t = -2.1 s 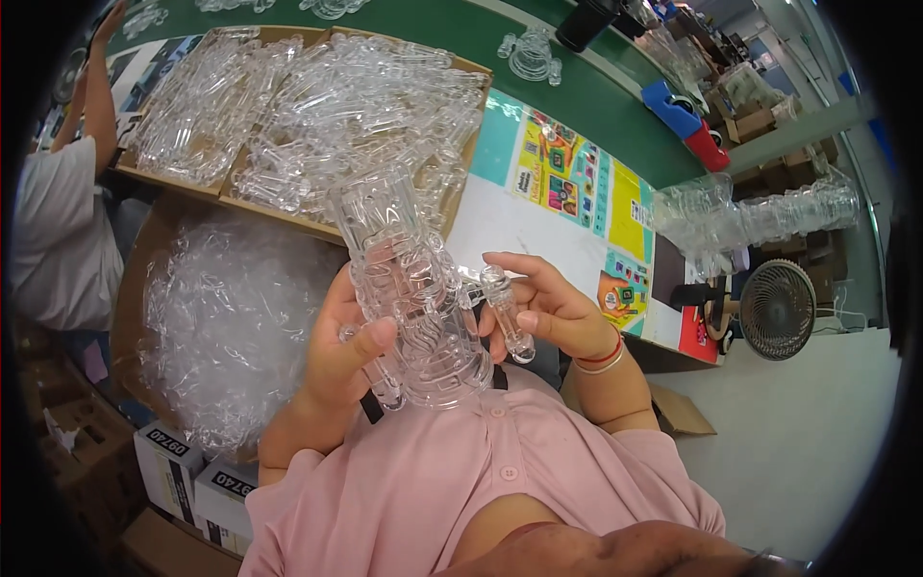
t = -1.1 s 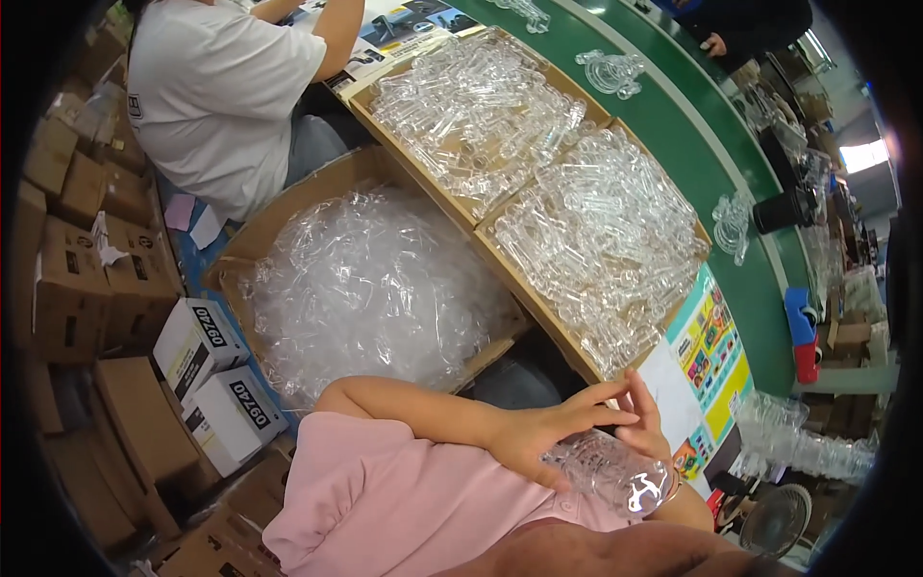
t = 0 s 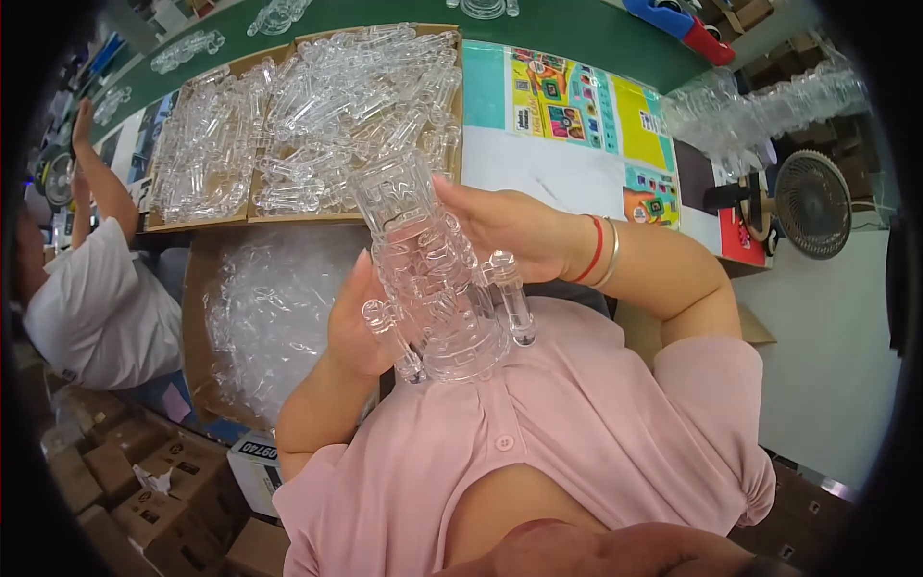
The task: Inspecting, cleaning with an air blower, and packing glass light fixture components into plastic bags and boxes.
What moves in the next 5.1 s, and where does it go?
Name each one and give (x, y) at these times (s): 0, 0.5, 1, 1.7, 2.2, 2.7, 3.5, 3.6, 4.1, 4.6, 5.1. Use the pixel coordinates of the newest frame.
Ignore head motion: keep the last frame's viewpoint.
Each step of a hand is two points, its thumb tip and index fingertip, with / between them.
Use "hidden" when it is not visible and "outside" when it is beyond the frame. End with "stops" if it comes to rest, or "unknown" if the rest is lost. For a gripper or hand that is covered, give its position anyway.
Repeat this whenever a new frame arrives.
clear robot-shaped assembly with two side arms: (433, 274) (539, 322) (667, 455) (670, 355) (630, 389) (582, 377) (577, 301) (587, 298) (547, 222) (536, 174) (536, 178)
left hand: (361, 252)/(431, 228) (453, 327)/(506, 255) (600, 442)/(628, 338) (601, 380)/(620, 275) (600, 423)/(655, 327) (589, 411)/(632, 319) (564, 343)/(578, 262) (562, 333)/(571, 256) (500, 218)/(518, 210) unknown
right hand: (437, 183)/(394, 239) (549, 219)/(481, 267) (686, 366)/(605, 403) (680, 306)/(603, 324) (673, 369)/(610, 372) (596, 358)/(580, 354) (612, 290)/(546, 302) (609, 273)/(537, 289) (596, 176)/(554, 171) (606, 233)/(587, 191) (589, 225)/(562, 206)

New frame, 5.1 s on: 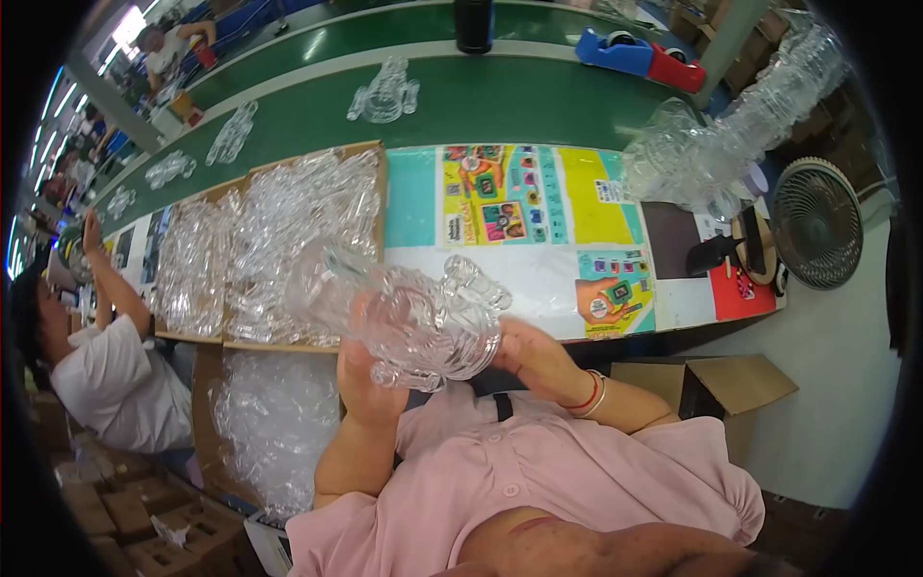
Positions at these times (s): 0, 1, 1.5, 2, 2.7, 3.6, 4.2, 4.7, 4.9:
clear robot-shaped assembly with two side arms: (404, 317) (586, 97) (595, 96) (604, 96) stops
left hand: (340, 348)/(372, 283) (479, 316)/(475, 294) (481, 319)/(479, 299) (478, 317)/(475, 299) (477, 319)/(470, 292) (470, 311)/(466, 287) (448, 302)/(448, 285) (450, 295)/(442, 273) (463, 297)/(453, 277)
right hand: (498, 344)/(475, 323) (618, 106)/(604, 105) unknown

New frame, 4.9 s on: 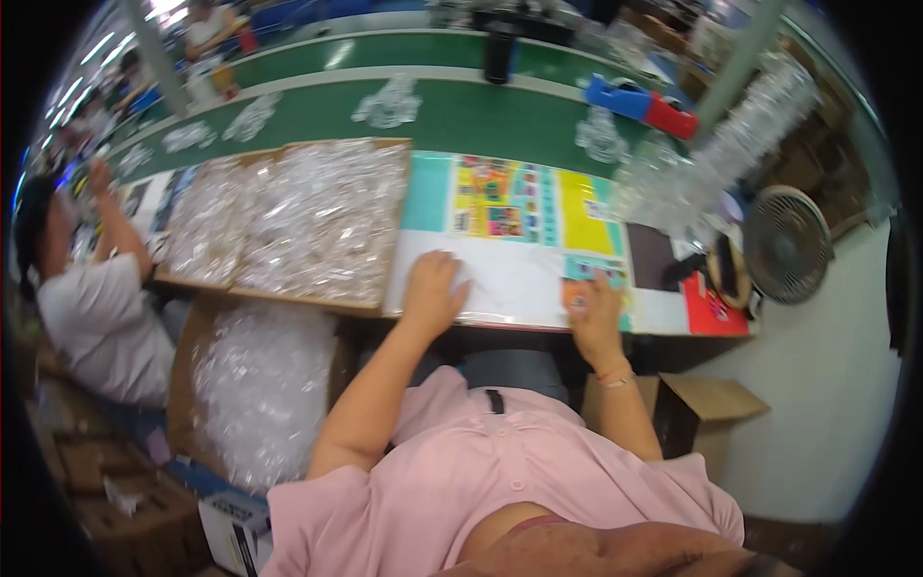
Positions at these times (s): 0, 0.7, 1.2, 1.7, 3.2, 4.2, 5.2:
tall stack of bagged clear shades: hidden hidden hidden hidden (632, 478) (642, 466) (619, 434)
left hand: (464, 283)/(458, 264) (467, 284)/(456, 262) (474, 281)/(458, 254) (477, 281)/(457, 249) (410, 251)/(392, 229) (630, 456)/(669, 450) (630, 434)/(653, 426)
right hand: (575, 306)/(585, 283) (605, 501)/(602, 497) (570, 561)/(569, 567) outside (608, 487)/(622, 487) (663, 455)/(641, 450) (628, 397)/(616, 387)

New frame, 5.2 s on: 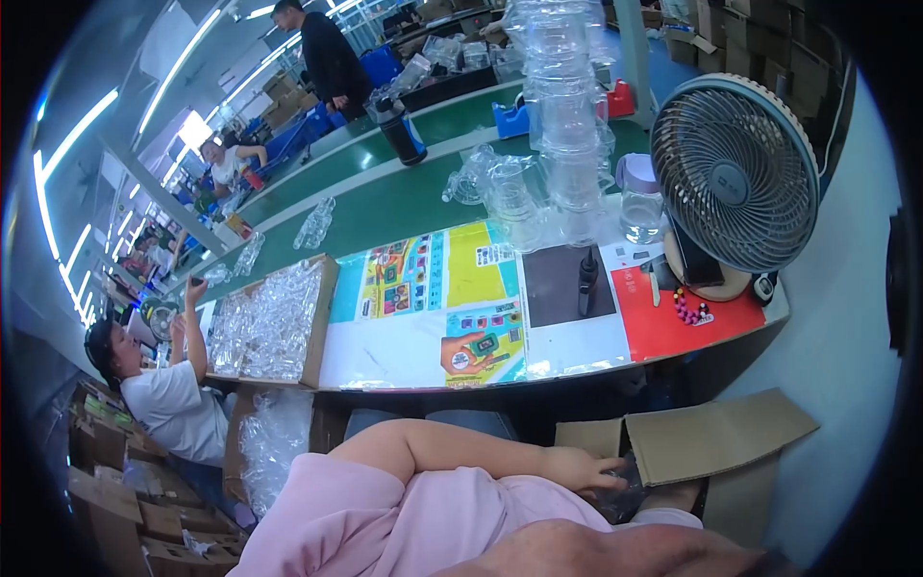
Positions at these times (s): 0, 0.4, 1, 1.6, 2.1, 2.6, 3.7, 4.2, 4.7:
tall stack of bagged clear shades: (617, 490) (637, 484) (368, 360) (267, 281) (201, 298) (285, 284) (246, 280) (251, 283) (252, 289)
clear cup-shaped shade: hidden hidden hidden hidden (135, 240) (205, 123) (384, 286) (371, 284) (330, 263)
thin clear plastic bag: hidden hidden hidden hidden (174, 208) (262, 108) (404, 286) (392, 282) (357, 231)
left hand: (591, 497)/(623, 487) (583, 495)/(618, 494) (211, 371)/(219, 272) (161, 249)/(158, 228) (229, 270)/(190, 218) (296, 299)/(287, 257) (243, 282)/(234, 245) (227, 282)/(224, 245) (228, 290)/(224, 254)
right hand: (653, 440)/(640, 430) (675, 452)/(660, 442) (564, 452)/(558, 447) (392, 324)/(400, 339) (150, 242)/(159, 161) (249, 40)/(226, 3) (397, 311)/(417, 245) (390, 297)/(391, 258) (373, 198)/(376, 178)

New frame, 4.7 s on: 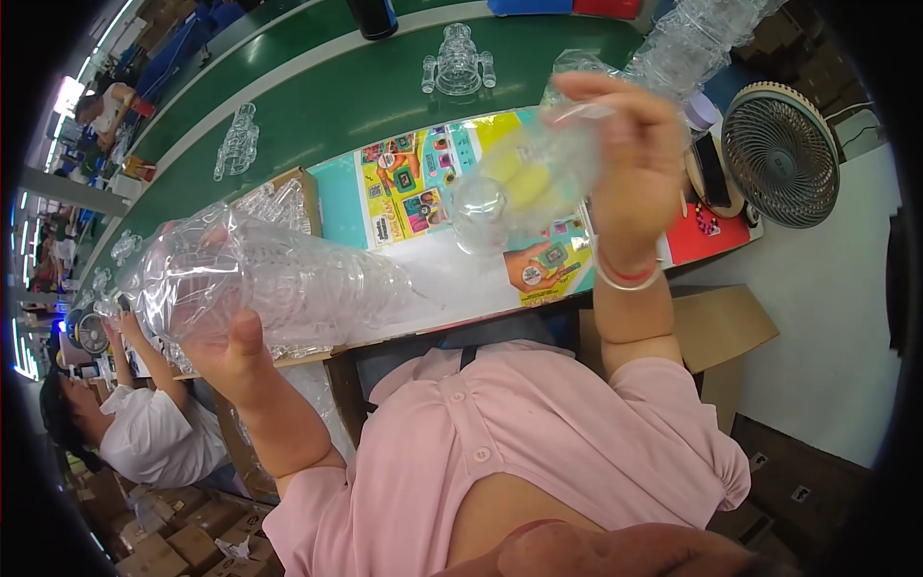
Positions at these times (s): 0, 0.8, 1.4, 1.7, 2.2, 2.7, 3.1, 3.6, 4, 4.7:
tall stack of bagged clear shades: (274, 286) (265, 301) (264, 297) (261, 296) (265, 301) (266, 307) (264, 318) hidden hidden (261, 311)
clear cup-shaped shade: (480, 213) (489, 207) (512, 201) (519, 211) (521, 222) (534, 211) (546, 209) (551, 194) stops
thin clear plastic bag: (548, 166) (548, 283) (543, 273) (541, 276) (543, 279) (545, 282) (547, 277) (567, 239) stops
left hand: (248, 321)/(176, 238) (249, 336)/(171, 263) (238, 336)/(163, 269) (244, 334)/(166, 265) (237, 333)/(161, 269) (226, 341)/(177, 257) (203, 354)/(167, 259) unknown
right hand: (602, 126)/(602, 94) (484, 244)/(490, 174) (493, 247)/(522, 175) (494, 260)/(526, 181) (494, 273)/(527, 188) (505, 250)/(548, 192) (514, 245)/(565, 190) (536, 242)/(579, 184) (544, 244)/(545, 219) (534, 240)/(566, 178)

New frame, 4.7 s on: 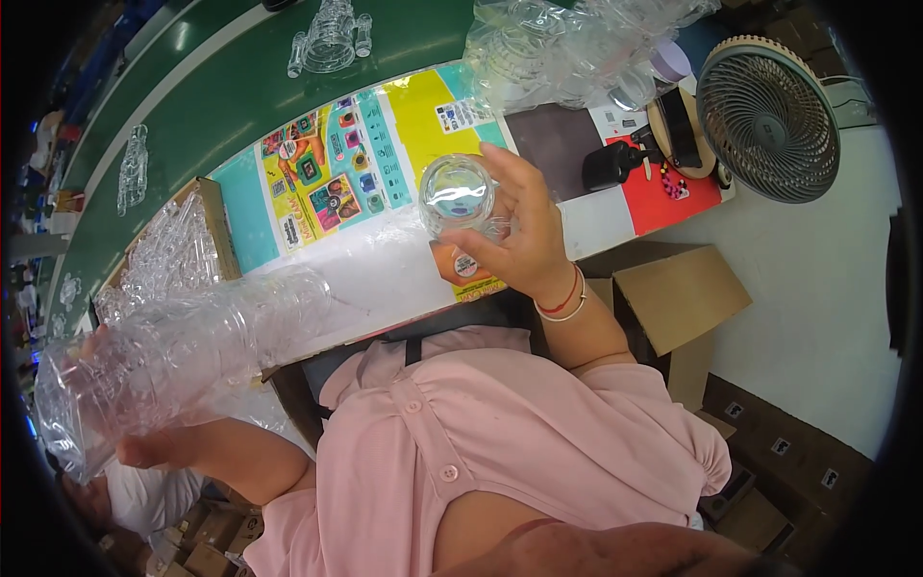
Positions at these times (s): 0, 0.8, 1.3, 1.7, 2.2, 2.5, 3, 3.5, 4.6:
tall stack of bagged clear shades: (185, 358) (189, 347) (188, 327) (136, 280) (242, 320) (242, 320) (240, 334) (242, 359) (242, 359)
clear cup-shaped shade: (457, 195) (453, 196) (434, 195) (414, 227) stops
clear cup-shaped shade: hidden hidden hidden hidden (57, 210) (215, 171) (236, 164) hidden (150, 301)
clear cup-shaped shade: hidden hidden hidden hidden (219, 296) (219, 296) (200, 318) (143, 388) (232, 444)
thin clear plastic bag: (490, 238) (489, 259) (494, 245) (503, 303) (293, 349) (274, 362) (236, 386) (194, 414) (345, 481)
thin clear plastic bag: hidden hidden hidden hidden hidden (205, 165) (224, 167) (59, 315) (229, 443)
thin clear plastic bag: hidden hidden hidden hidden (212, 294) (212, 294) (212, 279) (148, 322) (393, 458)
left hand: (115, 459)/(75, 358) (135, 487)/(79, 359) (138, 409)/(113, 369) unknown
right hand: (452, 239)/(487, 156) (465, 222)/(472, 144) (494, 191)/(497, 113) (576, 283)/(595, 209) (304, 366)/(251, 256) (255, 379)/(185, 266) (217, 328)/(169, 291) (107, 335)/(110, 327) (303, 432)/(237, 384)

